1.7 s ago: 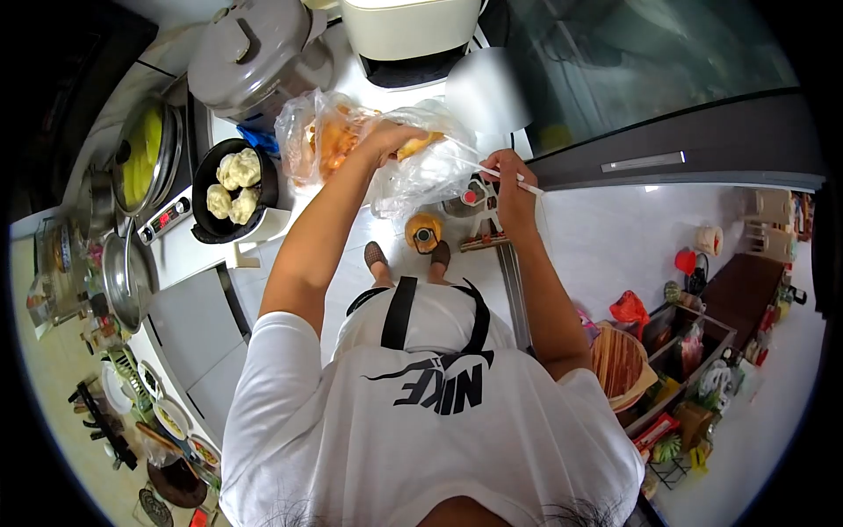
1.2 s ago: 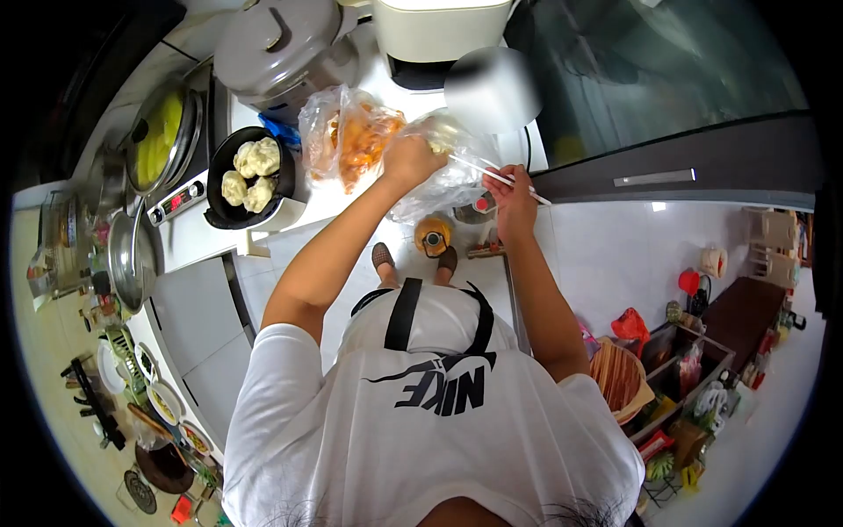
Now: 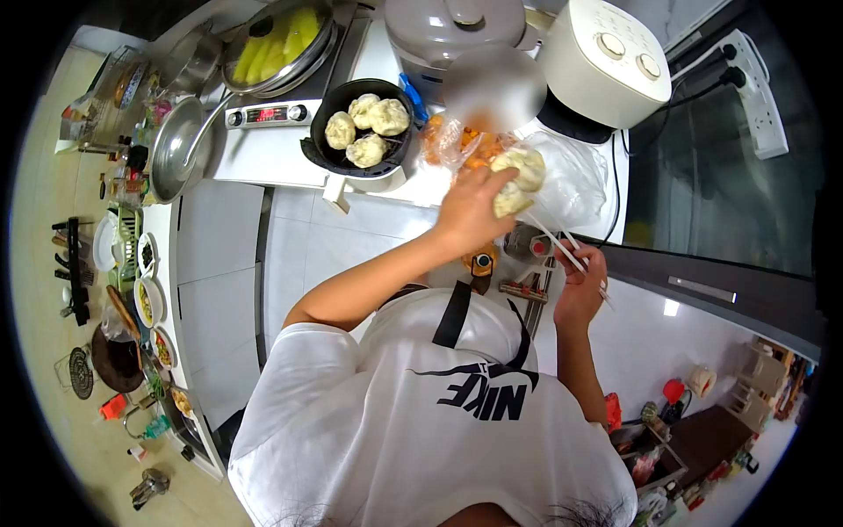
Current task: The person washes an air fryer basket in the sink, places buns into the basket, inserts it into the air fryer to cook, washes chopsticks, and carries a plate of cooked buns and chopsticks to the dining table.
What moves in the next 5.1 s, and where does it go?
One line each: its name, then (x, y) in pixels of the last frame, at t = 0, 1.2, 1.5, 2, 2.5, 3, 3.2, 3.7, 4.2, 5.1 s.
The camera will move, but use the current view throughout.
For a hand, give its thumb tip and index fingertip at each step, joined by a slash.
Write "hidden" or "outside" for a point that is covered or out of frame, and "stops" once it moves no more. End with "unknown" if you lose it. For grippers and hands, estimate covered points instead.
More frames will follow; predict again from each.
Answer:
white chopsticks: (569, 254) (395, 151) (400, 147) (402, 145) (400, 146) (405, 146) (402, 149) (394, 151) (355, 152) (467, 207)
white steamed bun: (520, 167) (382, 139) stops
white steamed bun: (510, 199) (353, 146) (349, 144) (346, 142) (354, 144) (341, 147) stops
left hand: (508, 217)/(514, 173) (344, 157)/(363, 135) (339, 158)/(353, 137) (335, 158)/(343, 135) (354, 160)/(364, 128) (341, 160)/(349, 144) (342, 157)/(349, 144) (304, 149)/(302, 136) (334, 208)/(330, 191) (292, 189)/(304, 195)
right hand: (597, 255)/(577, 254) (396, 145)/(395, 152) (397, 141)/(398, 148) (401, 139)/(402, 147) (397, 137)/(397, 146) (400, 136)/(402, 144) (395, 140)/(396, 146) (389, 142)/(390, 147) (350, 150)/(353, 152) (453, 181)/(445, 175)

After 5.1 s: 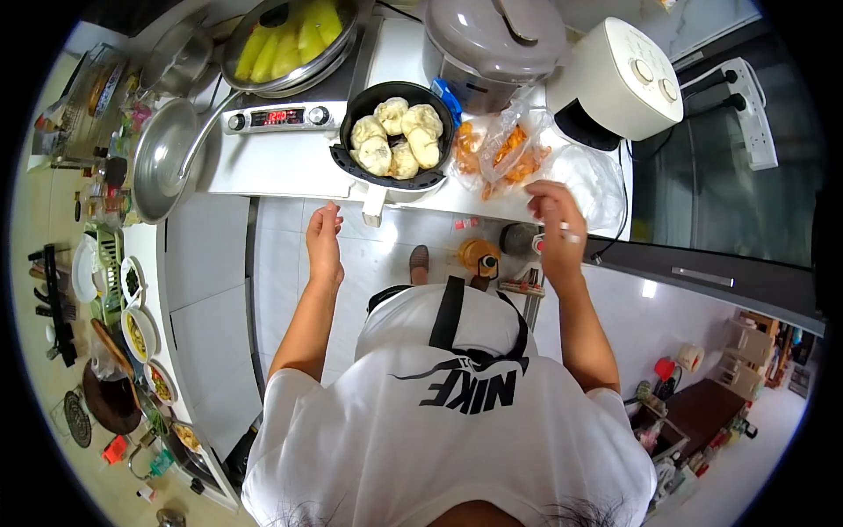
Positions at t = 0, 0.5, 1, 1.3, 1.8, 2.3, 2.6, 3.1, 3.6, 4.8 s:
white chopsticks: (558, 227) (583, 255) (595, 270) (534, 299) (324, 366) (249, 352) (275, 340) (247, 335) (210, 315) (238, 227)
clear plastic bag: (587, 184) (587, 184) (572, 198) (525, 297) (267, 343) (125, 297) (118, 267) (122, 277) (133, 261) (133, 261)
white steamed bun: (374, 157) (374, 157) (374, 157) (374, 157) (374, 157) (374, 157) (374, 157) (374, 157) (374, 157) (350, 155)
left hand: (329, 204)/(340, 209) (326, 243)/(337, 244) (379, 298)/(381, 292) (434, 307)/(421, 280) (247, 324)/(248, 319) (96, 303)/(95, 302) (120, 271)/(106, 273) (131, 266)/(132, 266) (208, 290)/(240, 291) (247, 208)/(274, 209)
right hand: (544, 202)/(533, 195) (493, 210)/(500, 193) (608, 220)/(603, 221) (554, 306)/(547, 298) (308, 375)/(307, 359) (239, 357)/(241, 343) (258, 339)/(269, 333) (247, 336)/(250, 330) (218, 345)/(211, 336) (363, 229)/(375, 218)

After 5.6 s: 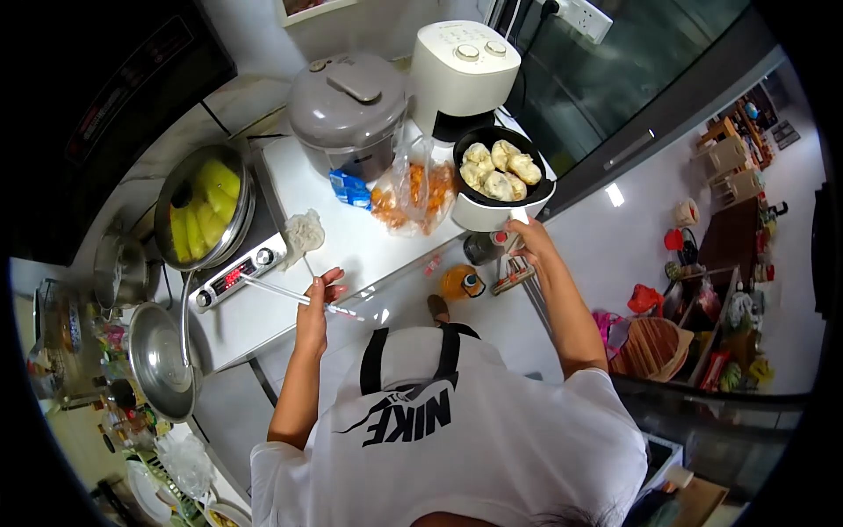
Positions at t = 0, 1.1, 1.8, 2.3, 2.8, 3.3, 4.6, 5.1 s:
white chopsticks: (300, 298) (376, 245) (404, 217) (377, 250) (375, 266) (368, 285) (305, 513) outside
air fryer basket: (499, 177) (469, 126) (468, 117) (465, 120) (465, 120) (465, 120) (465, 120) hidden
left hand: (317, 277)/(338, 273) (387, 218)/(402, 219) (420, 192)/(432, 198) (388, 223)/(402, 221) (383, 236)/(397, 234) (368, 258)/(384, 249) (290, 515)/(285, 486) outside
right hand: (507, 225)/(506, 220) (482, 132)/(481, 133) (479, 118)/(484, 121) (497, 52)/(483, 40) (485, 48)/(490, 38) (484, 48)/(487, 37) (330, 492)/(317, 491) outside

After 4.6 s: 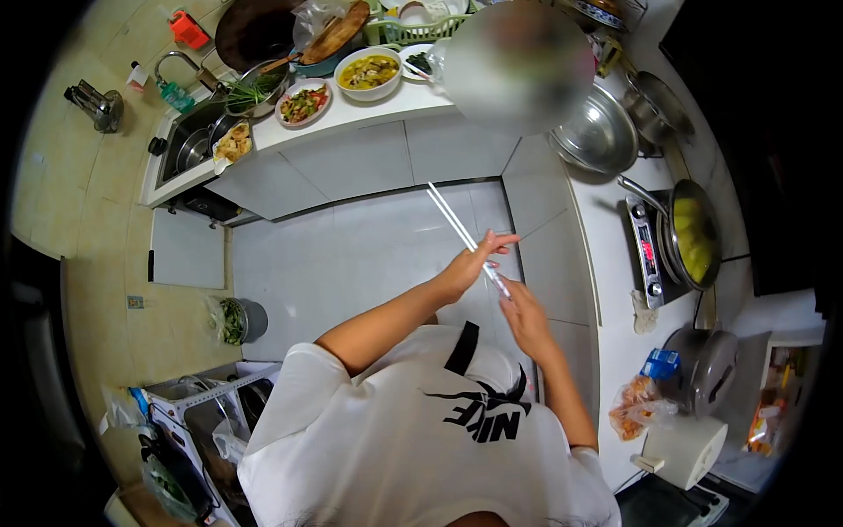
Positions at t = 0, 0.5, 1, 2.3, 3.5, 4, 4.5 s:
white chopsticks: (469, 241) (369, 158) (420, 78) (413, 64) (372, 56) (373, 56) (379, 57)
left hand: (491, 231)/(517, 241) (346, 172)/(359, 164) (281, 136)/(297, 141) (286, 113)/(301, 118) (286, 112)/(302, 118) unknown
right hand: (505, 300)/(503, 280) (399, 188)/(395, 200) (423, 85)/(421, 94) (419, 75)/(413, 80) (392, 50)/(396, 49) (394, 49)/(395, 49) (404, 40)/(406, 38)

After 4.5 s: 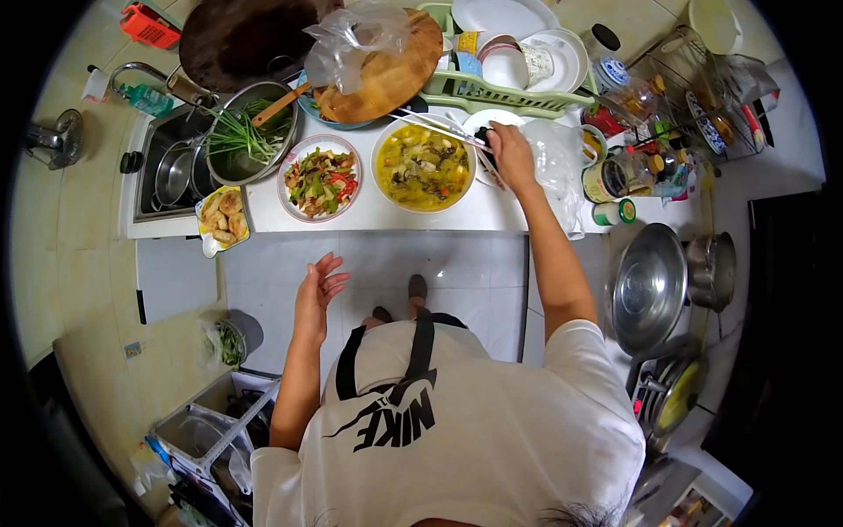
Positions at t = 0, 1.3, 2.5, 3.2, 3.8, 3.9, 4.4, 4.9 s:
white chopsticks: (440, 128) (440, 128) (440, 128) (440, 128) (427, 133) (427, 140) (324, 216) (211, 275)
white chopsticks: (487, 166) (486, 142) (467, 87) (433, 130) (430, 127) (429, 134) (322, 202) (182, 290)
left hand: (309, 264)/(333, 255) (333, 247)/(355, 243) (309, 263)/(333, 254) unknown
right hand: (492, 134)/(494, 126) (509, 183)/(512, 176) (497, 142)/(495, 144) (481, 150)/(482, 140) (470, 143)/(466, 129) (474, 148)/(468, 136) (363, 250)/(356, 255) (215, 314)/(220, 322)

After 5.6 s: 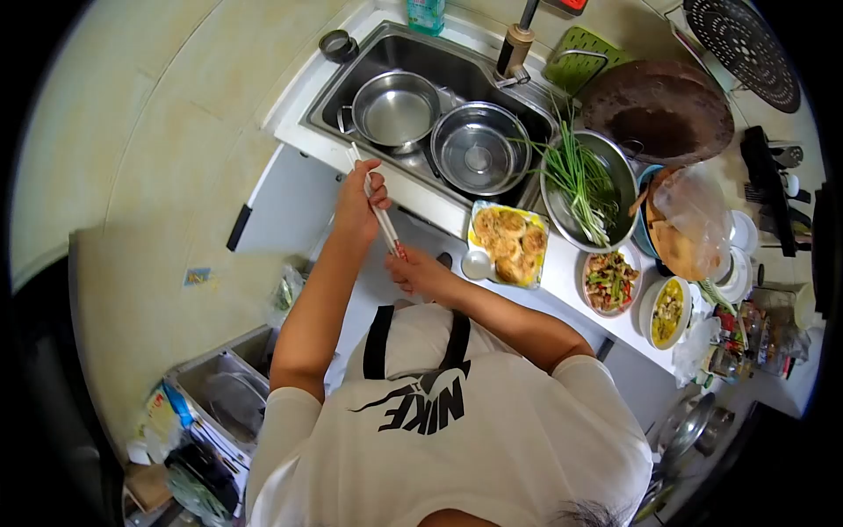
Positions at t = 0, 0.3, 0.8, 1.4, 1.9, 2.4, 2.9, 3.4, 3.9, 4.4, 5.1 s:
white chopsticks: (377, 203) (352, 161) (391, 111) (432, 106) (444, 114) (439, 116) (438, 116) (436, 115) (432, 116) (441, 111) (453, 110)
white chopsticks: (379, 203) (353, 155) (392, 107) (433, 103) (446, 111) (442, 113) (440, 113) (438, 112) (434, 112) (449, 103) (453, 105)
left hand: (359, 160)/(378, 161) (347, 100)/(361, 113) (409, 73)/(416, 79) (460, 73)/(455, 85) (466, 86)/(468, 91) (466, 79)/(466, 94) (468, 79)/(462, 90) (463, 85)/(467, 87) (455, 73)/(461, 93) (464, 84)/(463, 85) (471, 81)/(473, 94)
right hand: (385, 257)/(394, 269) (387, 154)/(379, 161) (498, 155)/(499, 157) (498, 155)/(503, 157) (503, 156)/(510, 163) (503, 152)/(509, 154) (502, 153)/(508, 154) (498, 142)/(506, 145) (495, 129)/(499, 133) (439, 101)/(457, 97) (452, 93)/(442, 99)

